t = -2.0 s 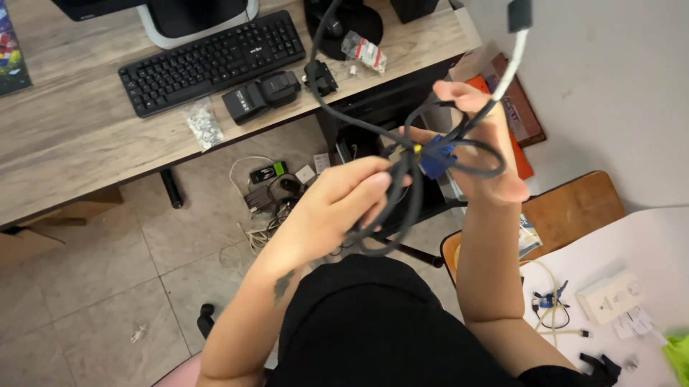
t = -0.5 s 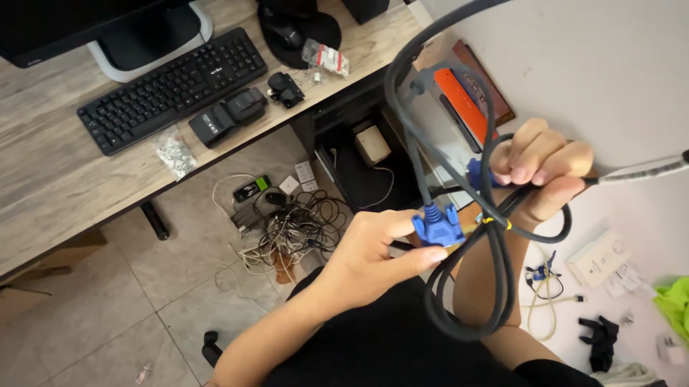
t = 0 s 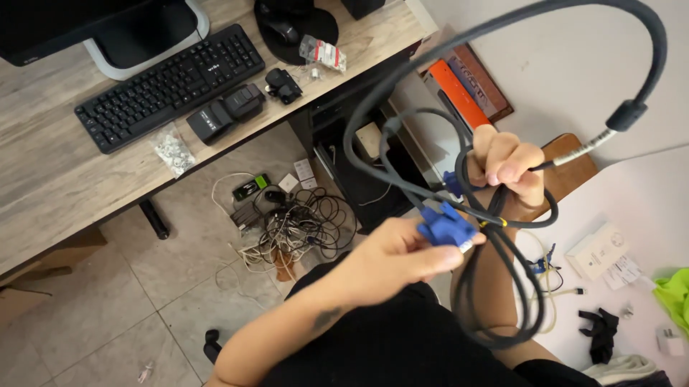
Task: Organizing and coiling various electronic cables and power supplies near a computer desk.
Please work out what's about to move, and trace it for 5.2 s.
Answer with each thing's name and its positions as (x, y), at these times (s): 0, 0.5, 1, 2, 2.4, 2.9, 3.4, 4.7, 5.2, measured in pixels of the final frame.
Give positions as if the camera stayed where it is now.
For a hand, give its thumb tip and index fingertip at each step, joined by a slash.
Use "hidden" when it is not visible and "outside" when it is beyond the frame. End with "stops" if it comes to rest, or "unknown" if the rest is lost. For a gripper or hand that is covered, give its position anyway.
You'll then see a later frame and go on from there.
black VGA cable with blue plugs and yellow tie: (490, 215) (482, 234) (473, 230) (422, 208) (423, 209) (420, 203) (425, 193) (286, 175) (290, 182)
left hand: (455, 255)/(476, 243) (456, 275)/(453, 280) (438, 246)/(434, 281) (369, 190)/(385, 228) (366, 202)/(355, 209) (364, 209)/(356, 213) (360, 208)/(346, 194) (242, 154)/(285, 157) (246, 161)/(285, 162)
right hand: (514, 177)/(506, 183) (500, 217)/(481, 219) (480, 205)/(456, 208) (454, 179)/(424, 167) (460, 180)/(428, 170) (457, 178)/(428, 169) (469, 163)/(442, 153) (402, 174)/(410, 145) (361, 213)/(356, 216)

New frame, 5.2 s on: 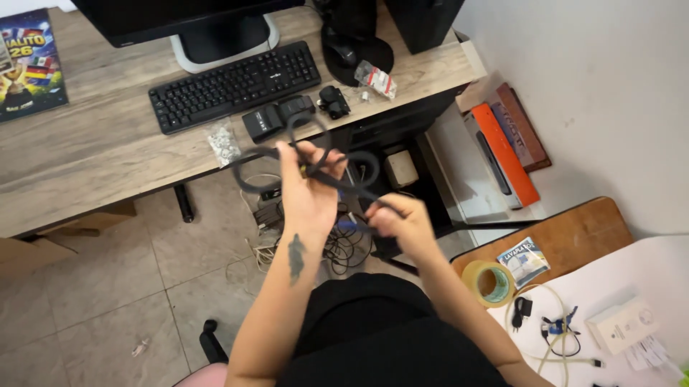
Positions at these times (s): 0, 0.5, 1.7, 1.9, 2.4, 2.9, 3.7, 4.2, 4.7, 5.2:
black VGA cable with blue plugs and yellow tie: (312, 174) (339, 223) (253, 243) (318, 296) (335, 274) (363, 207) hidden hidden hidden hidden
left hand: (273, 148)/(311, 154) (333, 226)/(309, 174) (279, 223)/(230, 215) (310, 287)/(305, 273) (329, 299)/(337, 264) (340, 225)/(339, 209) (361, 199)/(357, 199) (361, 203)/(359, 199) (319, 255)/(320, 249) (264, 303)/(262, 303)
right hand: (377, 213)/(371, 215) (393, 203)/(396, 212) (314, 269)/(306, 263) (302, 276)/(308, 281) (316, 244)/(310, 256) (359, 216)/(375, 200) (360, 192)/(357, 195) (362, 198)/(360, 199) (350, 247)/(350, 246) (325, 276)/(325, 276)

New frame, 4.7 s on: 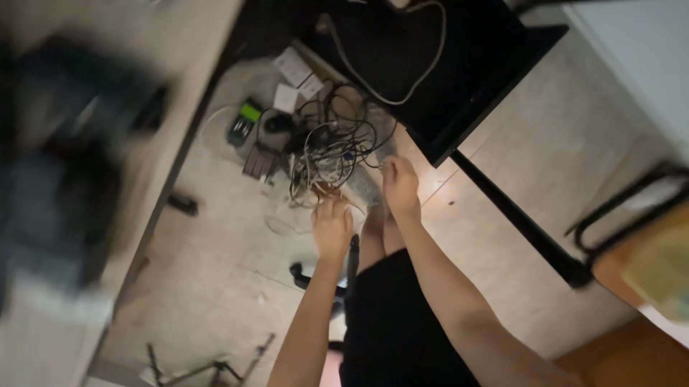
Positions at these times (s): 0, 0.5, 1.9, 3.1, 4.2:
long white power cable: hidden hidden (171, 262) (207, 385) (216, 357)
short black cable with blue VGA plug: hidden hidden (203, 276) hidden (225, 386)
left hand: (349, 210)/(344, 199) (322, 322)/(320, 318) (263, 328)/(254, 327) outside outside
right hand: (390, 159)/(388, 155) (376, 251)/(377, 245) (205, 250)/(212, 240) outside outside

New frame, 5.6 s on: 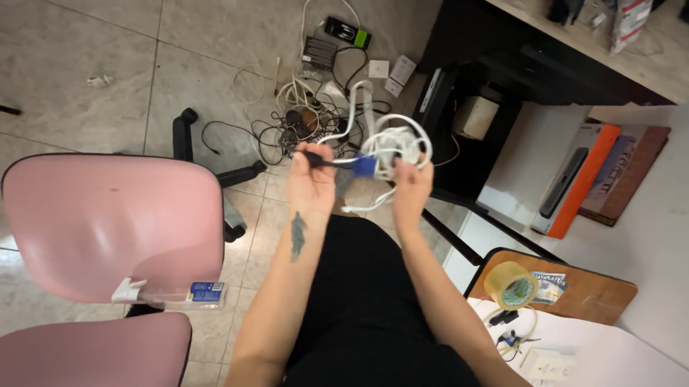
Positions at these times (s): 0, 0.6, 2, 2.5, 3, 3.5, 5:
long white power cable: (393, 153) (430, 140) (453, 118) (514, 144) (423, 165) (430, 152) (438, 178)
short black cable with blue VGA plug: (350, 166) (318, 172) hidden hidden hidden hidden hidden
left hand: (292, 151)/(302, 146) (278, 138)/(289, 127) (265, 142)/(275, 141) (116, 176)/(122, 172) (404, 220)/(410, 221) (407, 195)/(409, 183) outside/(14, 275)
right hand: (392, 164)/(395, 162) (452, 155)/(433, 165) (633, 161)/(645, 141) (679, 171)/(682, 161) (523, 178)/(530, 169) (496, 190)/(510, 173) outside

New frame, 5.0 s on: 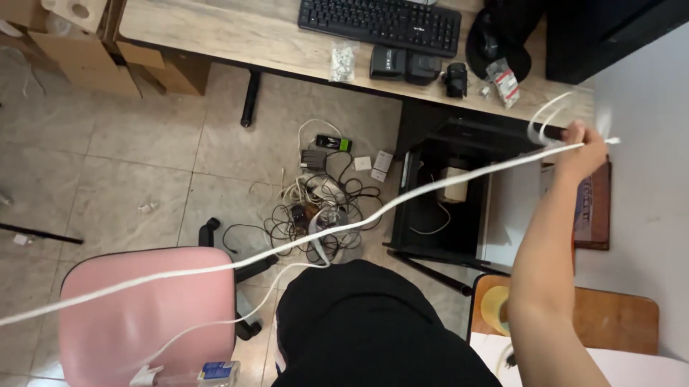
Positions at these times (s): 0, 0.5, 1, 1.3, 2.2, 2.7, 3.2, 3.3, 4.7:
long white power cable: (393, 204) (356, 154) (312, 176) (266, 191) (285, 208) (329, 220) (325, 224) (325, 223) (349, 234)
left hand: (40, 267)/(50, 265) (299, 192)/(318, 191) (292, 180)/(298, 181) (207, 192)/(215, 203) (106, 200)/(144, 213) (178, 202)/(201, 229) (140, 228)/(163, 261) (135, 231)/(159, 262) (208, 224)/(224, 223)
right hand: (577, 121)/(571, 127) (421, 158)/(413, 170) (369, 208)/(370, 208) (371, 193)/(377, 188) (459, 179)/(449, 198) (579, 206)/(559, 197) (501, 173)/(531, 130) (497, 172)/(530, 124) (513, 168)/(483, 165)

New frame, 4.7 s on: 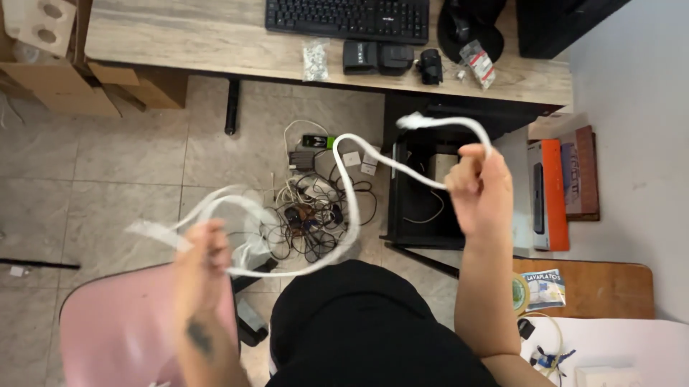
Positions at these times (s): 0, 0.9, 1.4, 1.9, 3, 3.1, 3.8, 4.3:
long white power cable: (339, 231) (344, 228) (303, 231) (322, 234) (326, 262) (323, 262) (320, 256) (309, 254)
left hand: (198, 230)/(215, 228) (323, 207)/(328, 186) (313, 215)/(315, 204) (325, 259)/(335, 275) (316, 256)/(325, 287) (301, 237)/(329, 264) (293, 252)/(314, 275) (334, 255)/(323, 278)
right hand: (498, 155)/(468, 154) (437, 219)/(419, 232) (330, 263)/(329, 261) (345, 241)/(340, 243) (339, 246)/(337, 243) (325, 242)/(321, 240) (323, 239)/(320, 233) (338, 269)/(336, 265)

